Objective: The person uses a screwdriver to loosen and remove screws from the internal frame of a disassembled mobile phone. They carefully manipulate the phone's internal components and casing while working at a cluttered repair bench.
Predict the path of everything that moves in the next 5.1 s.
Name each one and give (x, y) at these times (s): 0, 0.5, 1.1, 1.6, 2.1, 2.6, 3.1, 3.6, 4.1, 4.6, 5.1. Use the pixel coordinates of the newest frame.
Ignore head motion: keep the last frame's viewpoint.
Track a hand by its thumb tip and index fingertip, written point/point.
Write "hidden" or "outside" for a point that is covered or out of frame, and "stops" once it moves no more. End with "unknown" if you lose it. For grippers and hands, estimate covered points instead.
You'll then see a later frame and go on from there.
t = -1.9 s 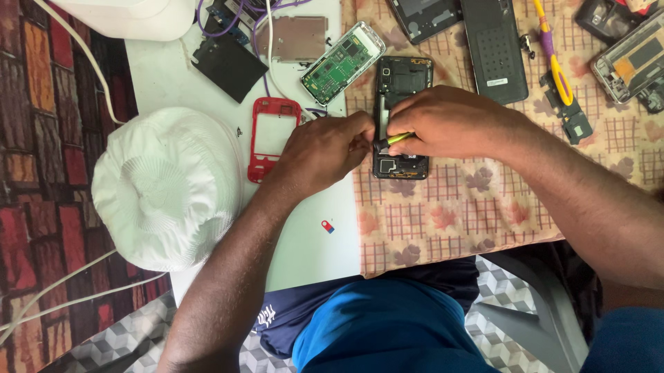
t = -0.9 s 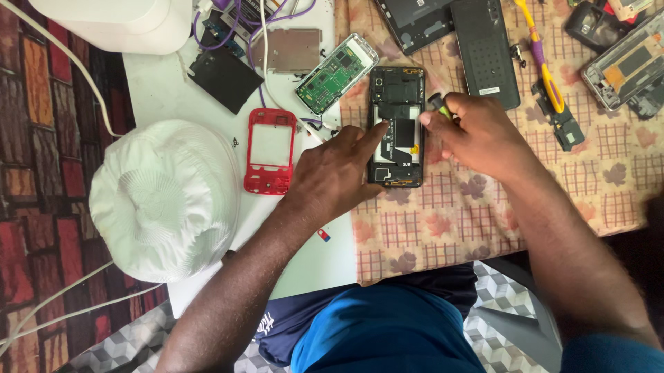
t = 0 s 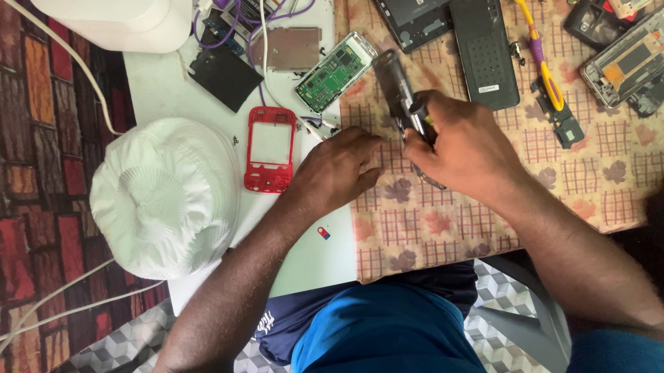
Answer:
opened black smartphone: (407, 112) (396, 110) (355, 108) (367, 117) (379, 117) (376, 118) (376, 120) (377, 120) (375, 120) (388, 129) (392, 135)
black and green screwdriver: (422, 124) (445, 109) (413, 167) (431, 162) (405, 181) (406, 180) (409, 177) (406, 176) (408, 167) (444, 122) (444, 125)
left hand: (377, 176)/(378, 143) (375, 126)/(356, 76) (336, 111)/(329, 76) (353, 124)/(350, 102) (369, 132)/(356, 104) (368, 130)/(356, 105) (367, 130)/(356, 107) (368, 132)/(355, 107) (368, 134)/(354, 107) (371, 132)/(358, 98) (369, 147)/(365, 119)
right hand: (412, 132)/(421, 107) (412, 123)/(415, 119) (411, 175)/(409, 161) (402, 172)/(404, 166) (390, 182)/(388, 170) (394, 186)/(389, 168) (394, 182)/(389, 170) (392, 182)/(388, 168) (388, 174)/(389, 170) (417, 135)/(422, 102) (415, 137)/(419, 106)

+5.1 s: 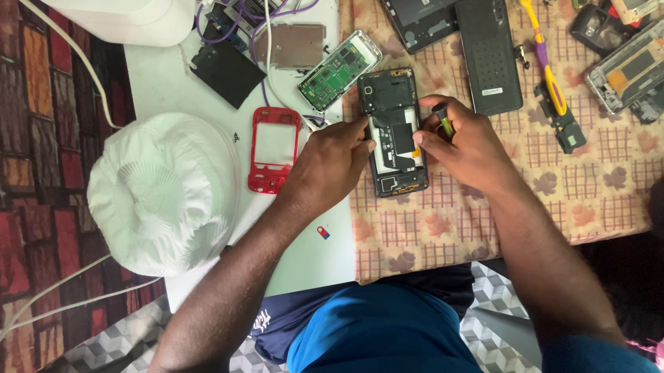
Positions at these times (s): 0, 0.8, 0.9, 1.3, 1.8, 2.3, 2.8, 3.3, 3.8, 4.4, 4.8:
black and green screwdriver: (446, 124) (458, 109) (477, 102) (467, 139) (440, 146) (428, 155) (423, 162) (418, 162) (408, 168) stops
left hand: (371, 144)/(368, 117) (387, 201)/(368, 120) (383, 205)/(367, 125) (385, 204)/(366, 126) (382, 200)/(366, 127) stops
right hand: (417, 136)/(422, 105) (437, 111)/(429, 110) (458, 98)/(443, 102) (458, 128)/(448, 125) (426, 164)/(449, 111) (409, 167)/(438, 114) (405, 173)/(435, 122) (403, 176)/(429, 126) (406, 173)/(416, 150) (394, 176)/(411, 150) (398, 176)/(413, 150)

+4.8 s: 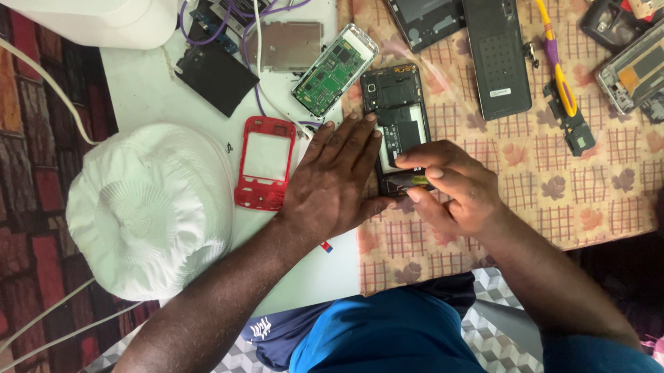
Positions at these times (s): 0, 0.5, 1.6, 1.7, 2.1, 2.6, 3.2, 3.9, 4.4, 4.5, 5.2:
right hand: (407, 189)/(428, 167) (406, 185)/(423, 156) (410, 186)/(430, 156) (408, 187)/(433, 157) (407, 188)/(431, 160) (406, 190)/(433, 160) (404, 185)/(428, 159) (404, 188)/(425, 147) (400, 191)/(433, 165) (399, 193)/(426, 169) (397, 184)/(432, 163)

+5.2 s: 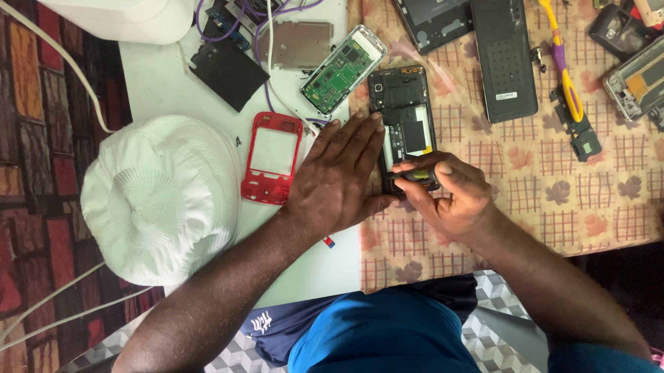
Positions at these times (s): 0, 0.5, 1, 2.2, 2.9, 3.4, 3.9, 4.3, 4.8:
black and green screwdriver: (419, 175) (419, 174) (424, 169) (418, 172) (426, 164) (427, 156) (427, 161) (433, 168) (548, 70)
left hand: (393, 205)/(377, 129) (394, 205)/(378, 131) (393, 206)/(394, 137) (392, 206)/(391, 139) (392, 206)/(389, 141) stops
right hand: (403, 183)/(438, 161) (408, 187)/(436, 164) (408, 182)/(442, 154) (408, 184)/(436, 162) (408, 174)/(428, 154) (417, 177)/(450, 143) (412, 178)/(452, 149) (419, 176)/(465, 149) (528, 80)/(539, 79)

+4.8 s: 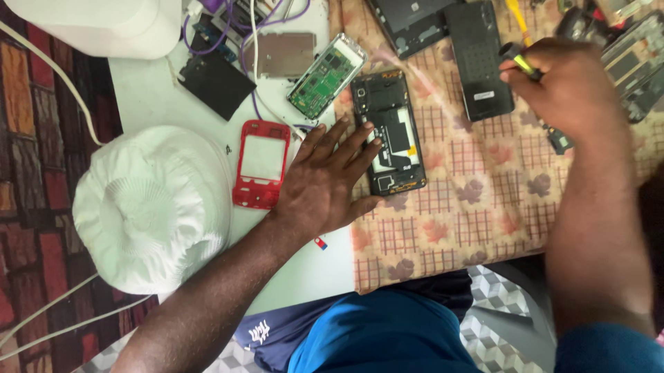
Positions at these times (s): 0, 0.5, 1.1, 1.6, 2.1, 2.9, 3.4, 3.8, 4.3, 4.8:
black and green screwdriver: (524, 65) (507, 71) (503, 70) (422, 164) (413, 172) (405, 172) (408, 164) (407, 171) (411, 168) (409, 176)
left hand: (378, 204)/(374, 143) (375, 200)/(372, 140) (377, 198)/(370, 139) (371, 197)/(370, 142) (365, 195)/(369, 142) (354, 179)/(369, 142) stops
right hand: (506, 76)/(517, 75) (494, 78)/(510, 77) (489, 75)/(507, 84) (420, 165)/(429, 160) (412, 175)/(418, 167) (409, 183)/(411, 166) (412, 176)/(418, 165) (412, 180)/(416, 166) (414, 177)/(416, 166) (412, 184)/(417, 172)

